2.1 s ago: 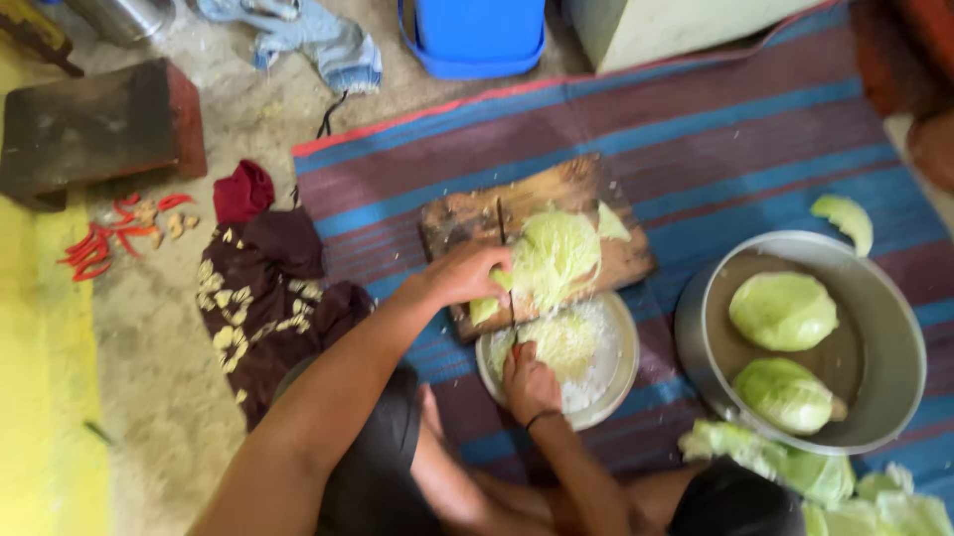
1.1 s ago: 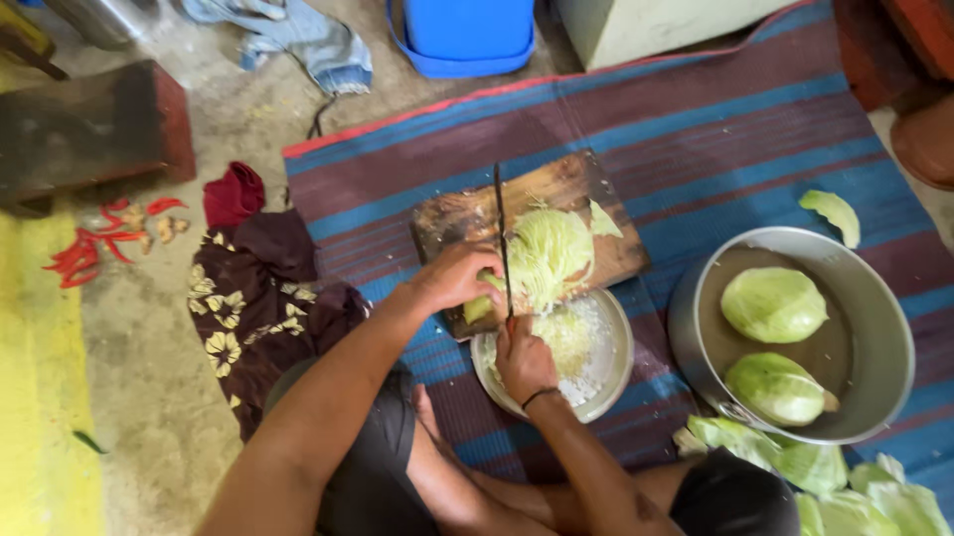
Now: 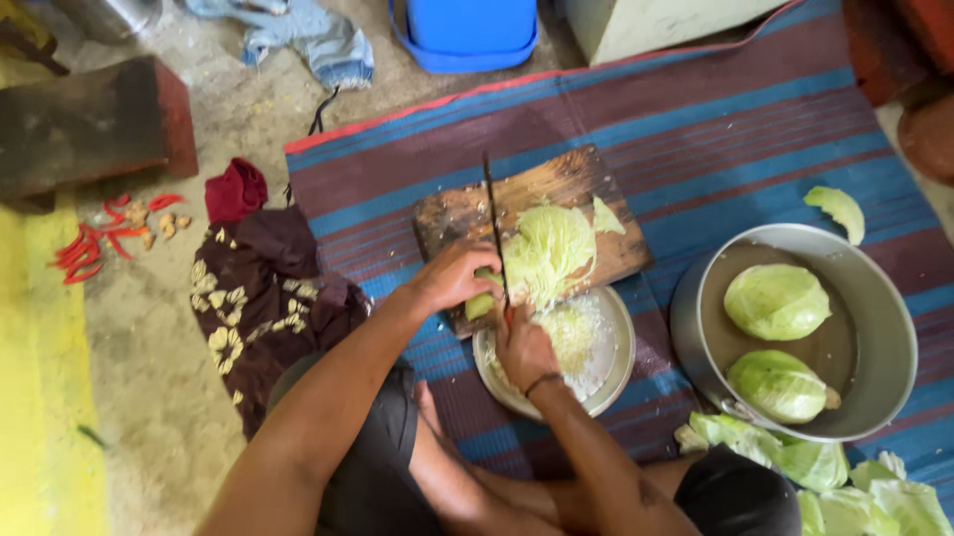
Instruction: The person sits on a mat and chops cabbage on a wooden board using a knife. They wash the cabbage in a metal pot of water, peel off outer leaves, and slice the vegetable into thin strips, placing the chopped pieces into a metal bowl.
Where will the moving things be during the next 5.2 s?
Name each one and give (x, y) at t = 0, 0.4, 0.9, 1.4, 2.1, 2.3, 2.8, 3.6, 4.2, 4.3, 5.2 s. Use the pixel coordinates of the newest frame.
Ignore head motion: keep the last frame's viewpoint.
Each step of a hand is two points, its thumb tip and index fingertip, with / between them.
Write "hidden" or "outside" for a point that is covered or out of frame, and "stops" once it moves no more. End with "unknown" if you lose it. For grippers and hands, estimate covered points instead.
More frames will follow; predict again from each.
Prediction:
long knife with orange handle: (498, 246) (500, 252) (499, 292) (493, 239) (494, 252) (488, 245) (498, 270) stops
cabbage wedge: (483, 296) (482, 300) (481, 308) (481, 293) (479, 299) (476, 298) (487, 284) (481, 277) (480, 291) (475, 288) (494, 294)
left hand: (500, 294)/(496, 274) (500, 298)/(495, 276) (501, 296)/(492, 274) (499, 292)/(493, 273) (497, 293)/(489, 273) (498, 295)/(489, 273) (502, 301)/(501, 272) (491, 300)/(477, 254) (472, 315)/(472, 302) (472, 310)/(464, 292) (476, 293)/(497, 265)
right hand: (500, 328)/(520, 318) (502, 332)/(519, 326) (501, 361)/(518, 354) (497, 318)/(516, 313) (498, 332)/(517, 327) (493, 321)/(510, 317) (501, 345)/(512, 352) (517, 337)/(533, 336) (520, 336)/(538, 332) (520, 337)/(538, 333) (515, 330)/(536, 330)

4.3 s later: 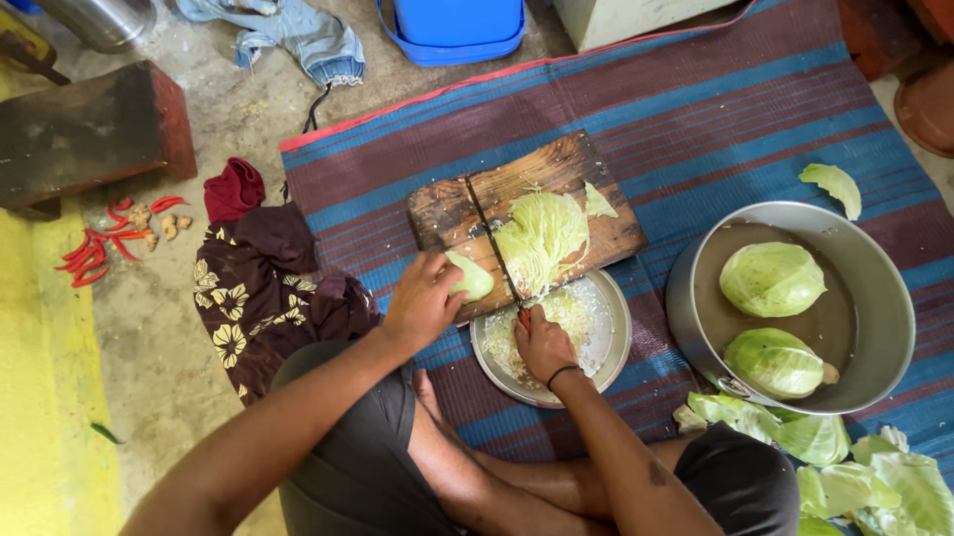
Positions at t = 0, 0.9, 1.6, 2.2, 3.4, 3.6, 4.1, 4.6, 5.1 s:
long knife with orange handle: (498, 253) (495, 253) (490, 244) (490, 247) (496, 263) (486, 245) (489, 253) (482, 245) (481, 243)
cabbage wedge: (470, 277) (488, 283) (486, 279) stops
left hand: (467, 299)/(458, 282) (470, 282)/(491, 254) (479, 280)/(485, 258) (485, 279)/(490, 255) (489, 281)/(486, 258) (491, 278)/(488, 259) (491, 281)/(488, 261) (486, 282)/(483, 260) (484, 280)/(482, 265)

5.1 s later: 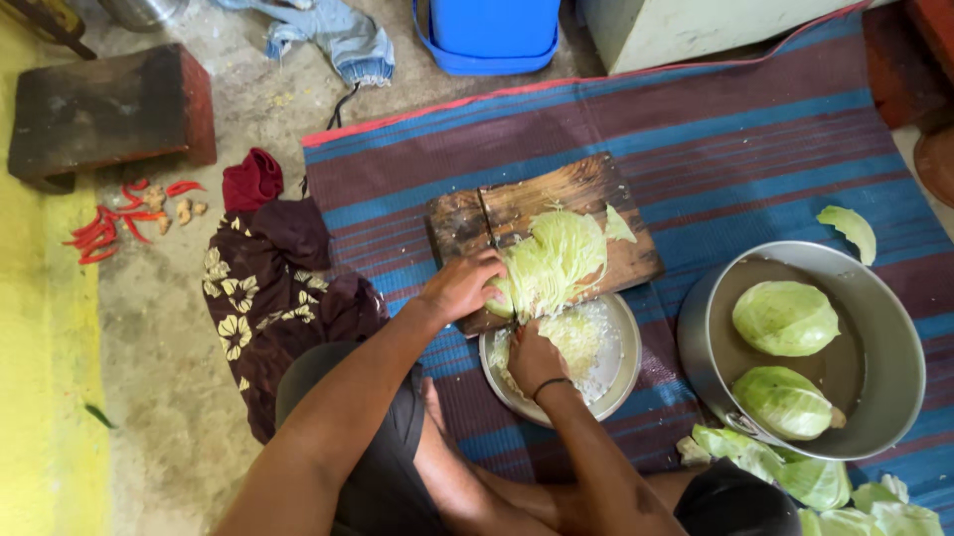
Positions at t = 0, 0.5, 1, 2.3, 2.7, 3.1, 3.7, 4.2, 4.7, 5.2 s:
long knife with orange handle: (499, 261) (501, 272) (497, 266) (500, 270) (499, 265) (502, 267) (498, 274) (489, 284) (487, 277) (493, 265)
cabbage wedge: (499, 295) (498, 304) (493, 297) (494, 294) (497, 294) (497, 294) (495, 301) (485, 311) (486, 295) (497, 302)
left hand: (500, 298)/(499, 283) (501, 299)/(499, 284) (498, 303)/(493, 283) (497, 308)/(496, 279) (495, 304)/(498, 274) (492, 303)/(500, 274) (493, 304)/(497, 280) (482, 310)/(490, 282) (482, 311)/(486, 290) (483, 302)/(493, 286)

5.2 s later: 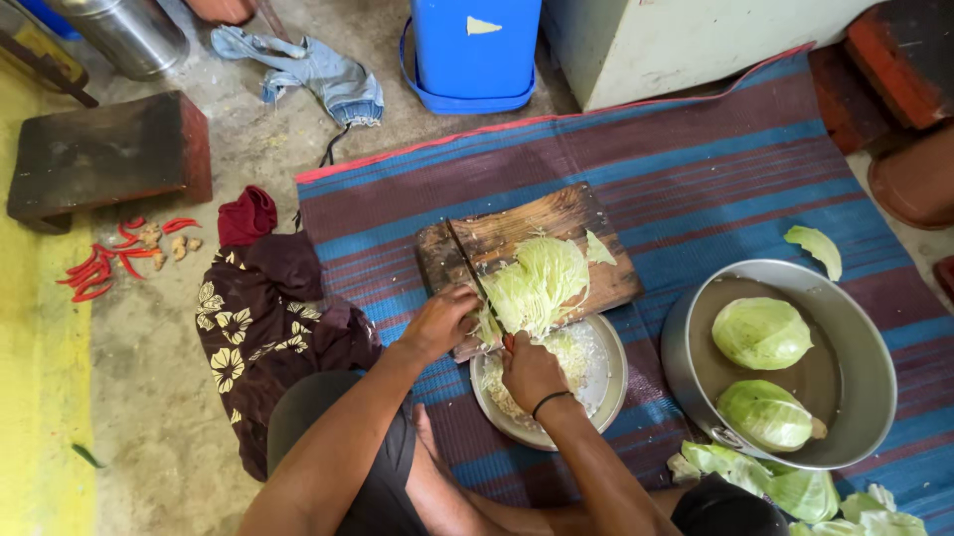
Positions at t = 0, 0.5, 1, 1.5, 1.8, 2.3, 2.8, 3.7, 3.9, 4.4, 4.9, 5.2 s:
long knife with orange handle: (480, 287) (481, 301) (472, 292) (475, 294) (468, 284) (474, 283) (471, 289) (468, 300) (469, 281) (465, 286) (490, 256) (488, 283)
pile of sliced cabbage strips: (535, 284) (535, 284) (535, 284) (535, 284) (535, 284) (535, 284) (535, 284) (535, 284) (535, 284) (535, 284) (535, 284) (543, 303)
left hand: (470, 324)/(480, 308) (473, 318)/(482, 307) (479, 317)/(478, 313) (472, 315)/(477, 310) (465, 316)/(471, 313) (470, 311)/(473, 310) (463, 320)/(471, 318) (469, 321)/(471, 319) (471, 315)/(470, 314) (467, 313)/(468, 308) (467, 303)/(466, 300) (478, 312)/(466, 310)
right hand: (506, 353)/(519, 348) (505, 372)/(517, 361) (502, 365)/(512, 357) (502, 372)/(514, 360) (495, 366)/(509, 358) (500, 364)/(511, 358) (501, 373)/(515, 360) (502, 369)/(507, 362) (499, 369)/(504, 359) (496, 360)/(505, 352) (501, 343)/(519, 338) (502, 351)/(516, 346)

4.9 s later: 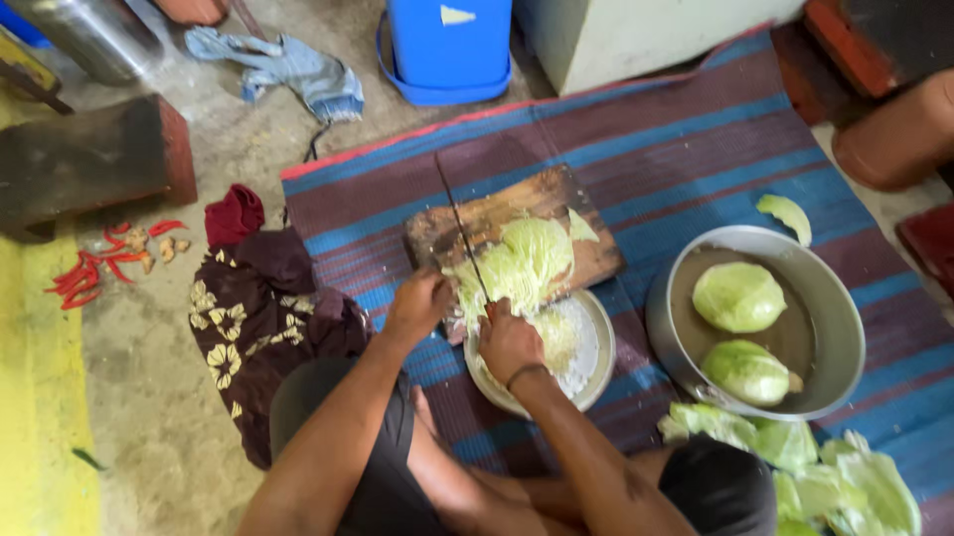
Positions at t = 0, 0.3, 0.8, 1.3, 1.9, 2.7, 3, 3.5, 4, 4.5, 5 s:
long knife with orange handle: (467, 243) (467, 269) (585, 303) (603, 326) (595, 326) (591, 324) (588, 324) (588, 325) (552, 312) (511, 275) (499, 265)
pile of sliced cabbage strips: (513, 268) (510, 268) (525, 277) (514, 298) (520, 292) (510, 299) (514, 304) (502, 288) (508, 291) (497, 289) (488, 274)
left hand: (447, 288)/(446, 286) (458, 295)/(447, 295) (484, 289)/(482, 280) (517, 263)/(566, 271) (521, 267)/(559, 229) (500, 348)/(537, 301) (471, 342)/(517, 309) (508, 305)/(498, 269) (491, 320)/(480, 246) (498, 301)/(479, 254) (500, 292)/(482, 248)
right hand: (483, 325)/(500, 320) (484, 332)/(498, 328) (577, 375)/(588, 376) (586, 391)/(594, 398) (579, 392)/(588, 394) (577, 393)/(584, 395) (576, 393)/(585, 394) (576, 392)/(586, 397) (560, 388)/(573, 383) (533, 342)/(545, 336) (519, 333)/(536, 317)

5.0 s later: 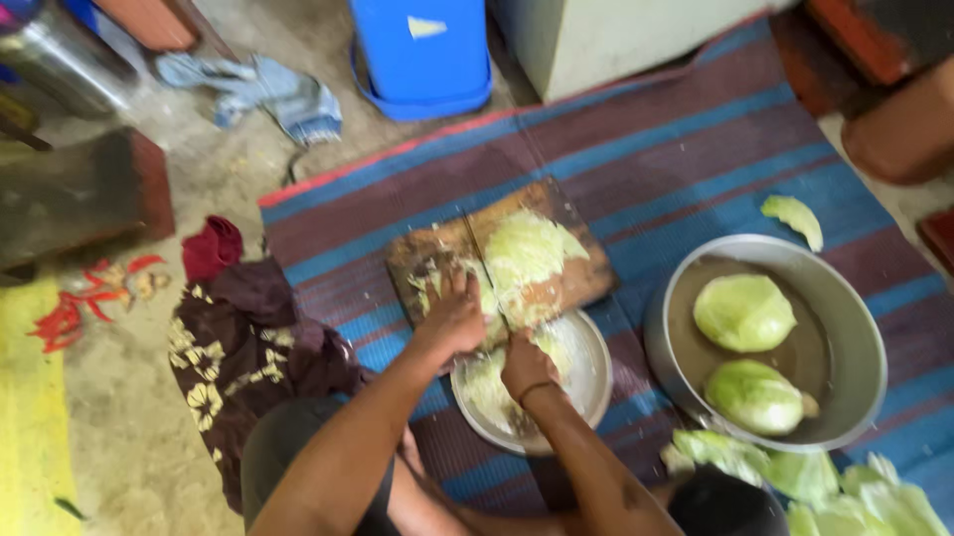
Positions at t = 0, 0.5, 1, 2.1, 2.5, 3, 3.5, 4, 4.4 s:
long knife with orange handle: (489, 280) (482, 271) (488, 283) (491, 300) (484, 283) (473, 280) (485, 292) (477, 290) (470, 287)
left hand: (488, 310)/(469, 264) (486, 315)/(465, 270) (496, 338)/(461, 270) (461, 321)/(453, 274) (468, 321)/(455, 273) (465, 321)/(451, 276) (464, 315)/(452, 273) (465, 320)/(454, 272) (466, 324)/(452, 273)
right hand: (512, 351)/(531, 332) (512, 339)/(533, 315) (507, 346)/(519, 344) (505, 371)/(526, 365) (499, 360)/(516, 351) (487, 345)/(502, 341) (498, 363)/(518, 356) (489, 359)/(505, 352) (489, 361)/(505, 353)

